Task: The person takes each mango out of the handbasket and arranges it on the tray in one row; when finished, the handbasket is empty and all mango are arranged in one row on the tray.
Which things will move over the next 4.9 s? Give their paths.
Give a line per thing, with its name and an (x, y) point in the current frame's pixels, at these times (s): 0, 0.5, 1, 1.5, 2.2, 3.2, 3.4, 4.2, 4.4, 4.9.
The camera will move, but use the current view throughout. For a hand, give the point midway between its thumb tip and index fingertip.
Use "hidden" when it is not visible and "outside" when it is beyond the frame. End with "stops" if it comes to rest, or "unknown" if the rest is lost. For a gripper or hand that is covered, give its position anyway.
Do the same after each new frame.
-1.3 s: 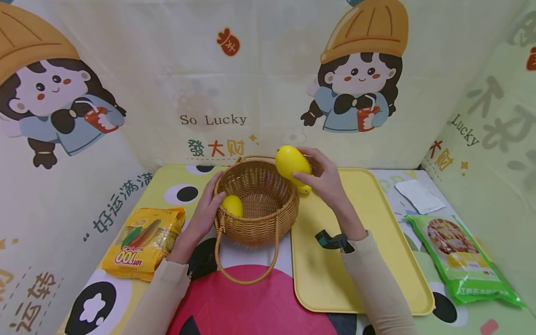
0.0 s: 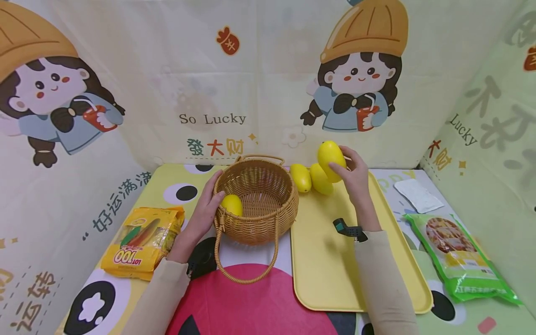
yellow mango: (331, 159) (340, 163) (342, 169) (343, 175) stops
right hand: (336, 153) (345, 157) (347, 162) (349, 166) (350, 171) (347, 173) (348, 172) (352, 167) (351, 165) (339, 159)

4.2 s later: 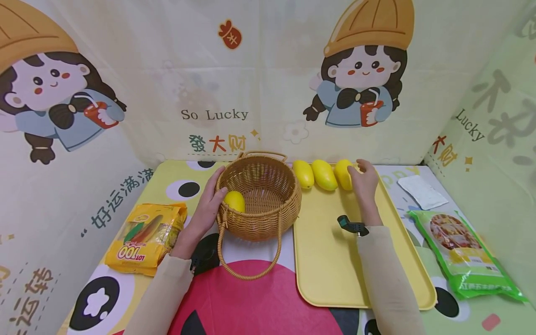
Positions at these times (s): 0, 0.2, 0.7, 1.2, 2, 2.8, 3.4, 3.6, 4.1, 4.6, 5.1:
right hand: (356, 163) (355, 161) (342, 155) (328, 155) (296, 164) (272, 179) (250, 186) (247, 188) (241, 192) (238, 200) (236, 206)

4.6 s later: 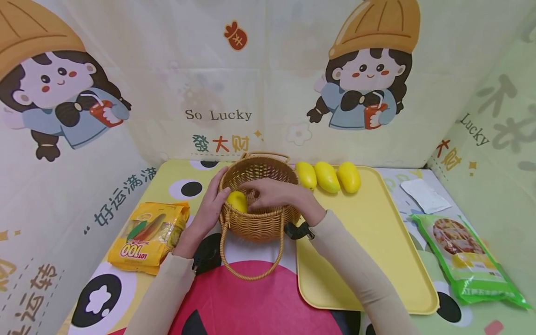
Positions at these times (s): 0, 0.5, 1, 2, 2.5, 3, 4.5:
yellow mango: (236, 203) (237, 203) (238, 203) (242, 206) (246, 209) (247, 209) (249, 183)
right hand: (241, 200) (239, 206) (240, 209) (242, 212) (247, 208) (247, 210) (253, 183)

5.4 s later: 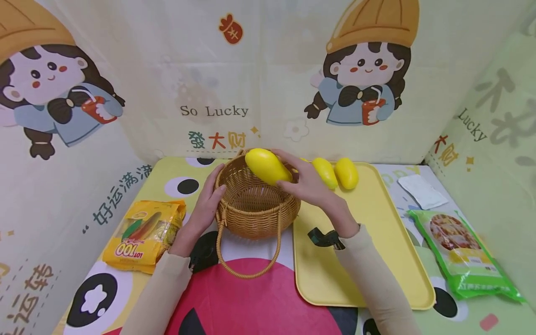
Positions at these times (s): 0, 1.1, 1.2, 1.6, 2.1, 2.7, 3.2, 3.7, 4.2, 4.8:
yellow mango: (267, 167) (303, 154) (306, 153) (325, 150) (343, 151) (359, 158) (369, 164) (370, 172) stops
right hand: (273, 167) (311, 153) (315, 153) (333, 149) (352, 149) (369, 156) (379, 163) (381, 170) (380, 175) (386, 173)

